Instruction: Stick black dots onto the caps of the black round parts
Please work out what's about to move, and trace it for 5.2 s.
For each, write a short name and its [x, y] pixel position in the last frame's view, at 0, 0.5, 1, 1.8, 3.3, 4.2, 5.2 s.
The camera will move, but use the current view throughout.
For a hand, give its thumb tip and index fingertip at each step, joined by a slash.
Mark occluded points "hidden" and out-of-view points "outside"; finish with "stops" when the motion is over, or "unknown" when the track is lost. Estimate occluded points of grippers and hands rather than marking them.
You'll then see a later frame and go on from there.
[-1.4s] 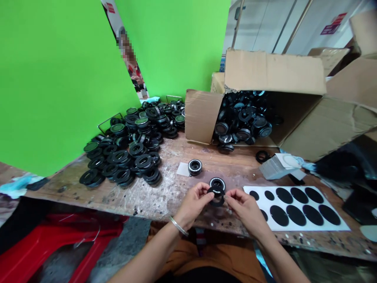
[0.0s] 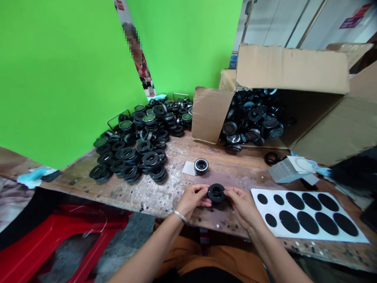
black ring sticker: [289, 222] [289, 222] [289, 222] [289, 222] [289, 222] [292, 223] [231, 193]
left hand: [212, 188]/[212, 188] [211, 186]/[212, 188] [213, 187]/[211, 188] [219, 201]/[214, 188] unknown
right hand: [224, 191]/[223, 191] [224, 191]/[223, 191] [224, 191]/[227, 197] [220, 191]/[224, 190] [292, 214]/[289, 211] [302, 222]/[307, 229] [239, 193]/[241, 200]

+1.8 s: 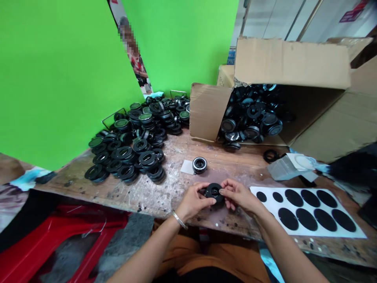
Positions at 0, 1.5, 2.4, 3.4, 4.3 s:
black round part with silver rim: [199, 165] [199, 165] [199, 165] [200, 165] [219, 203]
black ring sticker: [288, 219] [288, 219] [293, 221] [229, 192] [223, 197]
right hand: [219, 190]/[223, 189] [291, 211]/[287, 208] [301, 221]/[306, 227] [238, 192]/[240, 199] [229, 196]/[229, 197]

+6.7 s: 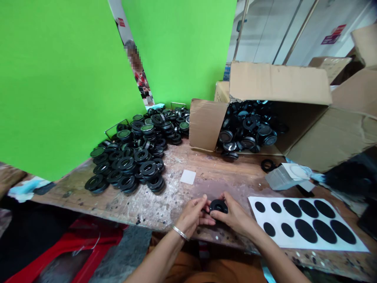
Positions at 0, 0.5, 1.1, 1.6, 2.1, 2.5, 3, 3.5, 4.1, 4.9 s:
black round part with silver rim: [219, 208] [157, 154] hidden hidden hidden hidden hidden hidden hidden hidden
black ring sticker: [219, 205] [157, 152] hidden hidden hidden hidden hidden hidden hidden hidden
black round part with hinged ring arm: hidden hidden [236, 154] [234, 156] [222, 168] [209, 186] [171, 167] [171, 167] [183, 175] [212, 187]
black round part with hinged ring arm: hidden hidden hidden hidden [227, 159] [220, 174] [212, 214] [225, 215] [235, 192] [240, 176]
tangled black round parts with ring arms: hidden hidden hidden hidden [222, 147] [213, 157] [219, 163] stops
left hand: [210, 196]/[211, 205] [159, 155]/[153, 151] [202, 162]/[201, 159] [235, 159]/[232, 155] [223, 173]/[221, 166] [209, 193]/[208, 183] [196, 227]/[214, 214] [223, 231]/[221, 205] [189, 174]/[187, 171] [216, 195]/[209, 175]

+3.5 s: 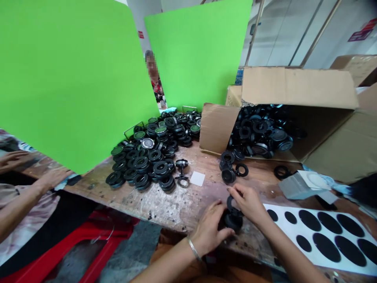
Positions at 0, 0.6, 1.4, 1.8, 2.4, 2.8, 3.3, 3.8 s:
black round part with hinged ring arm: [182, 167] [193, 175] [220, 188] [229, 196] [224, 204] [225, 203] [224, 201] [220, 195]
black round part with hinged ring arm: [233, 218] [245, 196] [251, 180] stops
left hand: [232, 234]/[230, 208] [198, 174]/[197, 172] [225, 197]/[218, 177] [223, 207]/[229, 190] [229, 217]/[223, 191] [232, 210]/[224, 199] [233, 206]/[221, 189] [230, 200]/[217, 185]
right hand: [229, 187]/[235, 199] [263, 171]/[255, 178] [264, 178]/[270, 174] [226, 208]/[231, 183] [234, 206]/[237, 194] [284, 209]/[283, 208] [331, 187]/[325, 185] [352, 210]/[349, 204]

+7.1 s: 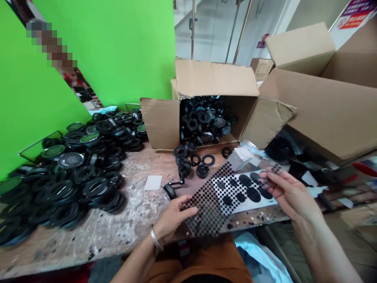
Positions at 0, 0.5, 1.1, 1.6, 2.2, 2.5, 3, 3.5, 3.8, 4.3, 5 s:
white sheet of large black circle stickers: [247, 191] [247, 191] [247, 191] [251, 184] [252, 179] stops
clear sheet of small black dots: [227, 198] [226, 197] [209, 213] [203, 214] [211, 219] [207, 217] [205, 223] [238, 215] [230, 204] stops
left hand: [201, 211]/[200, 204] [191, 206]/[198, 202] [177, 239]/[189, 232] [175, 241]/[187, 234] [189, 236]/[195, 224] [186, 235]/[193, 227] [187, 236]/[196, 227] [193, 222]/[197, 212] [192, 223]/[195, 212] [194, 227]/[199, 218] [188, 218]/[188, 209]
right hand: [267, 174]/[266, 170] [272, 190]/[274, 187] [251, 192]/[251, 183] [253, 198]/[253, 180] [259, 187]/[259, 185] [240, 198]/[239, 198] [229, 216]/[231, 218] [249, 211]/[251, 212] [221, 226]/[215, 232] [209, 210]/[207, 215] [210, 213]/[209, 217]

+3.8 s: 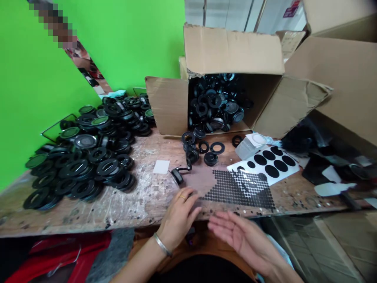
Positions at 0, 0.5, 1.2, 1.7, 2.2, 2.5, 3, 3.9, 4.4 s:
black round part with hinged ring arm: [178, 176] [178, 176] [178, 176] [182, 184] [196, 200] [196, 201] [193, 202] [178, 196] [190, 203]
left hand: [197, 207]/[201, 197] [199, 210]/[205, 202] [194, 202]/[194, 193] [189, 194]/[182, 174] [205, 217]/[198, 189] [206, 218]/[199, 191] [199, 215]/[193, 193] [185, 196]/[181, 186] [200, 208]/[193, 193]
right hand: [227, 213]/[220, 217] [215, 196]/[213, 200] [216, 199]/[215, 202] [210, 184]/[211, 188] [207, 189]/[208, 192] [205, 188]/[206, 192] [209, 198]/[200, 195] [213, 204]/[211, 208] [212, 197]/[210, 201]

